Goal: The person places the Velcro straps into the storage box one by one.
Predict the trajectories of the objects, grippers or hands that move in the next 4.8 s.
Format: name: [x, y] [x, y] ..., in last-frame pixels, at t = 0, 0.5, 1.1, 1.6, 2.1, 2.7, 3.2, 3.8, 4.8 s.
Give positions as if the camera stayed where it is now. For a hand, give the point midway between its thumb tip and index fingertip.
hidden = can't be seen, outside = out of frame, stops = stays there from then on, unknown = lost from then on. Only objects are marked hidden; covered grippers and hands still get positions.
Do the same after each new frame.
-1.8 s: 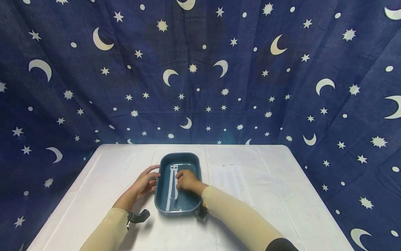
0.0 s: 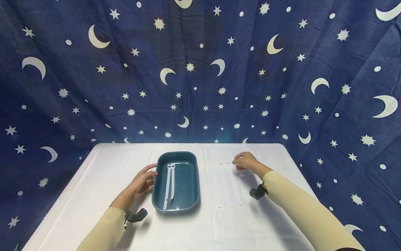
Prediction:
white Velcro strap: [247, 183] [247, 183] [243, 182] [242, 182] [242, 182] [242, 182] [242, 183] [240, 181] [239, 180]
right hand: [236, 162] [243, 172] [243, 176] stops

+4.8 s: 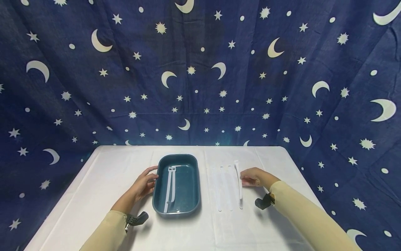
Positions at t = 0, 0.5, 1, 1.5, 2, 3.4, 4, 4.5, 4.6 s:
white Velcro strap: [240, 183] [235, 183] [232, 182] [223, 182] [216, 180] [186, 177] [179, 179] [178, 181] [178, 182]
right hand: [243, 180] [237, 178] [233, 177] [224, 179] [217, 175] [187, 172] [180, 175] [177, 178] [178, 178]

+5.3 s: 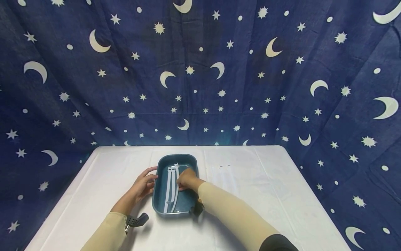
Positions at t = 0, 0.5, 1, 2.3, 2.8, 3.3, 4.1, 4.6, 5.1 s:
right hand: [178, 184] [178, 185] [189, 165] [235, 180] stops

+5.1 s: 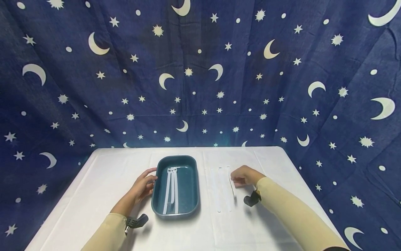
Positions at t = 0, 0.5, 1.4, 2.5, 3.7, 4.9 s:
white Velcro strap: [232, 183] [231, 176] [226, 175] [206, 176] [189, 179] [180, 183]
right hand: [235, 181] [235, 178] [230, 175] [208, 172] [190, 174] [180, 180]

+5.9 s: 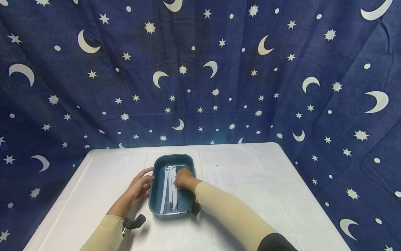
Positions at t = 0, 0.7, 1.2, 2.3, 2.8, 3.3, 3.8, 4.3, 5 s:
white Velcro strap: [227, 185] [227, 185] [227, 185] [227, 185] [227, 185] [227, 185] [226, 187] [224, 185] [220, 180]
right hand: [177, 184] [183, 167] [218, 164] [222, 180] stops

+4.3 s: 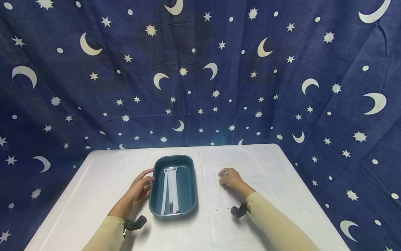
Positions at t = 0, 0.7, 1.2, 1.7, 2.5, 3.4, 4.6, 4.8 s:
white Velcro strap: [224, 186] [220, 181] [218, 174] [211, 174] [186, 181] [178, 189] stops
right hand: [222, 180] [222, 179] [220, 174] [212, 170] [186, 177] [177, 185] stops

